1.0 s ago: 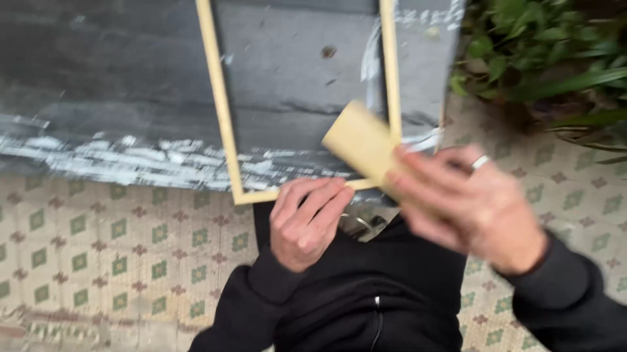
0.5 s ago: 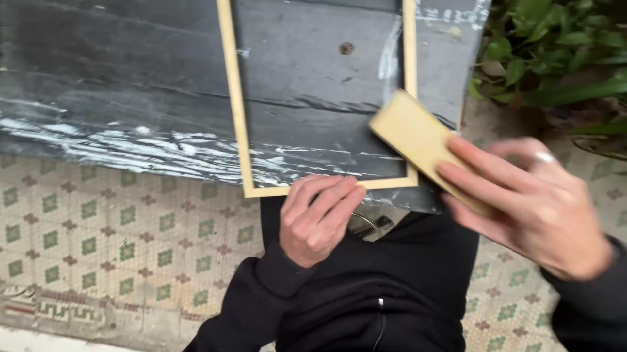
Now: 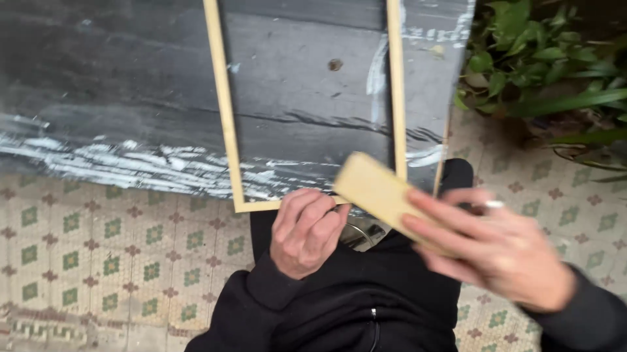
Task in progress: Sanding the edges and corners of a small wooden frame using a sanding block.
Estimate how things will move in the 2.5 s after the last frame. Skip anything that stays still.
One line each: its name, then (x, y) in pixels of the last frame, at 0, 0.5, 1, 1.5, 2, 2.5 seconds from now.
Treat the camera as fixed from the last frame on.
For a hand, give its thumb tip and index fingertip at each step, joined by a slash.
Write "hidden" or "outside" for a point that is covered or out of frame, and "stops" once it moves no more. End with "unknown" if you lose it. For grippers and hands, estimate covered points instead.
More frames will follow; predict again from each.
tan sanding block: (404, 207) (391, 208) (566, 231) (466, 184) (411, 160) (410, 182)
left hand: (348, 205)/(336, 213) (347, 211)/(330, 225) (378, 228)/(390, 206) (325, 89)/(319, 11) (342, 8)/outside (335, 12)/outside
right hand: (425, 247)/(408, 209) (431, 252)/(412, 219) (578, 262)/(549, 222) (464, 198)/(488, 139) (399, 186)/(401, 128) (396, 181)/(391, 128)

